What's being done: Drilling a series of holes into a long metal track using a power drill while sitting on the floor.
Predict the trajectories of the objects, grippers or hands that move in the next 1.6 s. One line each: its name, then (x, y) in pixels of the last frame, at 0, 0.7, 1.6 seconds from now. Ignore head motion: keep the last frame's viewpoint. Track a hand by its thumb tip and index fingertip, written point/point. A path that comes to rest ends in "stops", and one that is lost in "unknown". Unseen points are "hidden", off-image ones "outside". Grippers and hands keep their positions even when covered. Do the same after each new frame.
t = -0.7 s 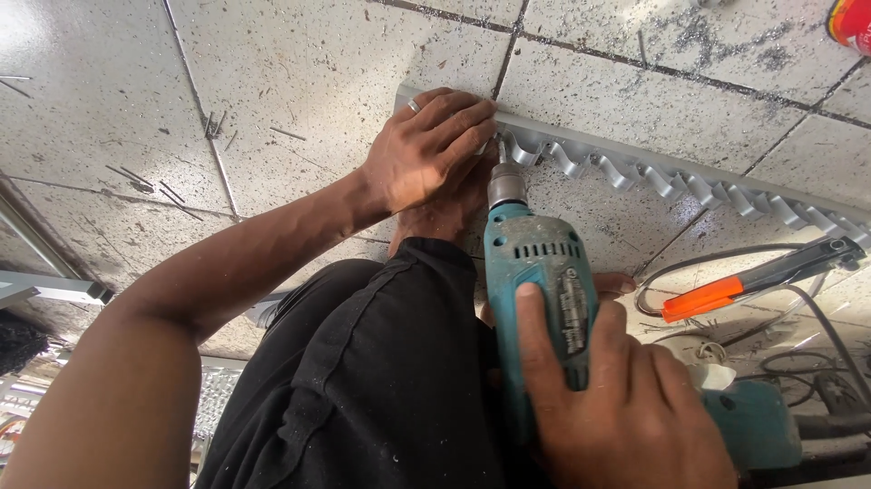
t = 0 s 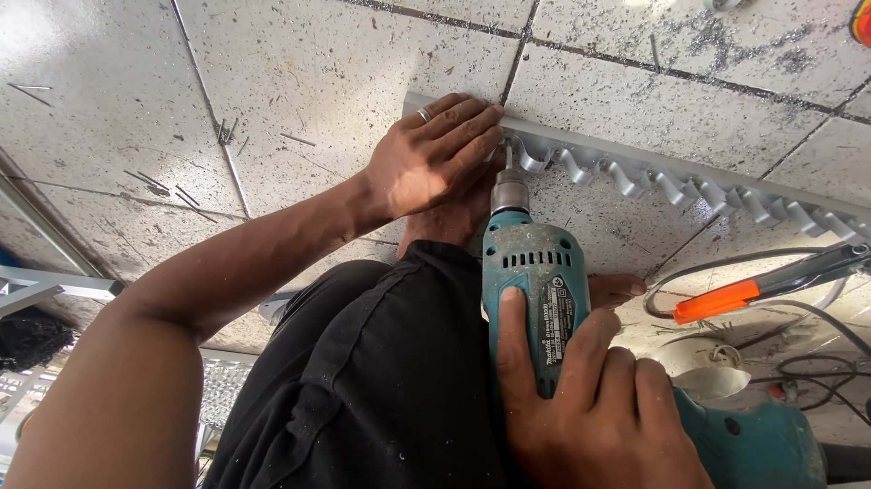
right hand: (579, 333)/(522, 281) (576, 330)/(522, 277) (584, 323)/(535, 263)

